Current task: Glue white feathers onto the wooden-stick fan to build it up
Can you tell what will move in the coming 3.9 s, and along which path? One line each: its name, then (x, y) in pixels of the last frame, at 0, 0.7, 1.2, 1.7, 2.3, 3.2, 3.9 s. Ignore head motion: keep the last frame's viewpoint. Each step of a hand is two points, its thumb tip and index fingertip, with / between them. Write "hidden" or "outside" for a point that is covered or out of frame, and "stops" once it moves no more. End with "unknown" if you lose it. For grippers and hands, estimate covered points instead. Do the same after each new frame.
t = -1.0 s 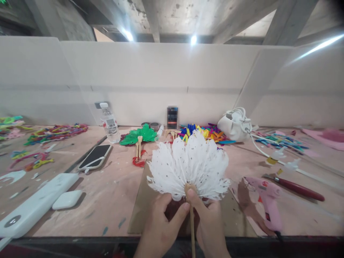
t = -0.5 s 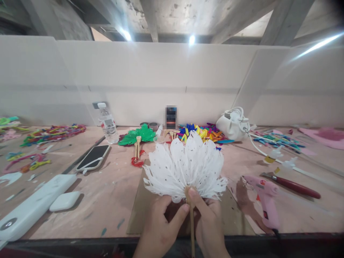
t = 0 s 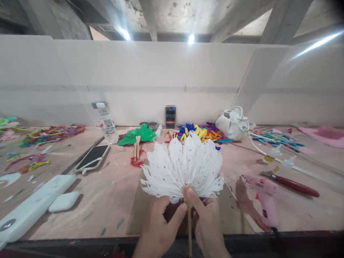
white feather fan with wooden handle: (183, 172) (179, 173) (175, 174) (175, 174) (164, 165) (177, 186) (185, 202)
left hand: (182, 203)/(179, 208) (184, 204)/(187, 202) (184, 204)/(185, 216) (183, 204)/(184, 207) (166, 191)/(173, 190) (169, 196)/(171, 201) (173, 210)/(170, 228)
right hand: (187, 188)/(184, 188) (184, 189)/(182, 184) (182, 187)/(183, 188) (182, 187)/(183, 184) (181, 196)/(187, 193) (194, 208)/(185, 193) (192, 186)/(189, 177)

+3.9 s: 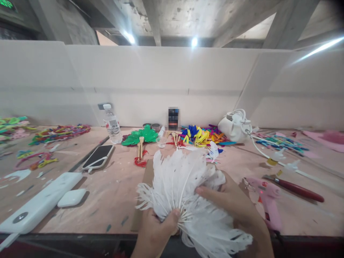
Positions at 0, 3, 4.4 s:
white feather fan with wooden handle: (188, 201) (100, 181) (172, 179)
white feather: hidden (158, 154) (203, 165)
left hand: (176, 209)/(173, 226) (110, 188)/(119, 201) (174, 197)/(171, 223)
right hand: (195, 186)/(192, 177) (153, 155)/(155, 155) (187, 172)/(188, 171)

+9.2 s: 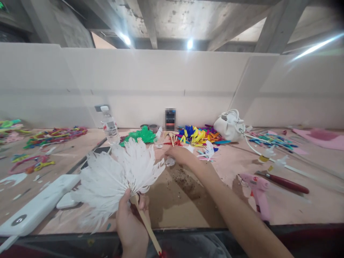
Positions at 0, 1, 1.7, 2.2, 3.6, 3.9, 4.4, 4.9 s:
white feather fan with wooden handle: (119, 179) (120, 178) (160, 172) (181, 191) (167, 177) (164, 175) (160, 174) (161, 170)
white feather: (159, 153) (165, 148) (180, 128) (157, 159) hidden hidden hidden (150, 190)
left hand: (134, 188)/(131, 193) (136, 188)/(132, 191) (164, 186)/(159, 209) (177, 196)/(170, 214) (163, 188)/(163, 216) (161, 190)/(161, 214) (159, 187)/(162, 213) (162, 194)/(162, 206)
right hand: (169, 160)/(167, 155) (169, 152)/(169, 148) (178, 139)/(175, 127) (159, 170)/(158, 168) unknown

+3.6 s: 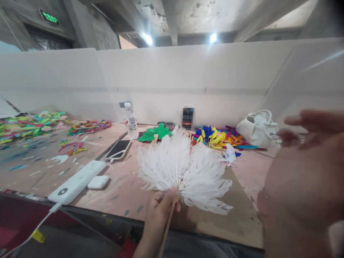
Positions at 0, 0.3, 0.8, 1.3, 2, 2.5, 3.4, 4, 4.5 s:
white feather fan with wooden handle: (183, 174) (180, 172) (176, 170) (177, 166) (181, 163) (187, 164) (172, 164) (168, 166) (204, 175)
white feather: hidden hidden hidden (167, 184) (167, 173) (157, 175) hidden hidden hidden
left hand: (179, 185)/(177, 212) (176, 186)/(175, 210) (175, 184)/(176, 209) (177, 190)/(176, 202) (181, 191)/(178, 194) (185, 193)/(180, 206) (173, 185)/(170, 204) (170, 185)/(167, 201) (172, 180)/(181, 164)

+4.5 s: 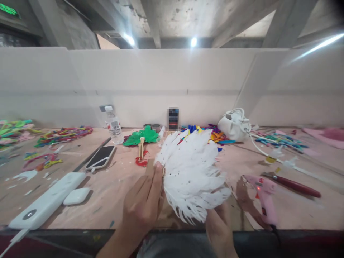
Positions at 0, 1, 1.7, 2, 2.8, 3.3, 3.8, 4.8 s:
white feather fan with wooden handle: (188, 174) (184, 168) (184, 170) (184, 171) (180, 171) (155, 167) (131, 168) (131, 169)
white feather: hidden hidden hidden hidden (193, 205) (186, 136) (193, 148) (194, 156)
left hand: (158, 184)/(164, 167) (161, 175)/(168, 163) (161, 173)/(166, 163) (161, 174)/(167, 165) (176, 194)/(168, 212) (159, 185)/(153, 203) (142, 183)/(135, 187) (140, 183)/(133, 193)
right hand: (204, 199)/(199, 185) (178, 201)/(175, 203) (203, 197)/(200, 193) (218, 203)/(213, 211) (184, 196)/(182, 189) (191, 153)/(193, 156) (192, 141)/(194, 138) (208, 142)/(212, 138)

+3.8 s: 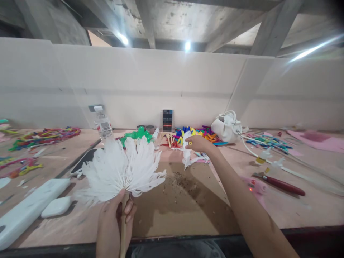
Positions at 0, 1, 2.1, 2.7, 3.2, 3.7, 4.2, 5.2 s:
white feather fan with wooden handle: (121, 173) (121, 174) (139, 172) (156, 173) (165, 176) (174, 183) (175, 191) (170, 190)
white feather: (187, 150) (188, 158) hidden hidden hidden hidden hidden hidden
white feather: hidden hidden (192, 165) (236, 173) (219, 179) (216, 183) (210, 181) (193, 177)
left hand: (133, 189)/(125, 195) (132, 190)/(124, 201) (148, 190)/(146, 207) (161, 194)/(160, 213) (165, 196)/(164, 217) (173, 199)/(170, 228) (177, 204)/(169, 238) (168, 201)/(160, 226)
right hand: (186, 143)/(188, 140) (202, 144)/(206, 140) (193, 174)/(193, 170) (218, 181)/(221, 174) (204, 184)/(208, 186) (205, 186)/(204, 187) (201, 185)/(201, 185) (211, 163)/(208, 158)

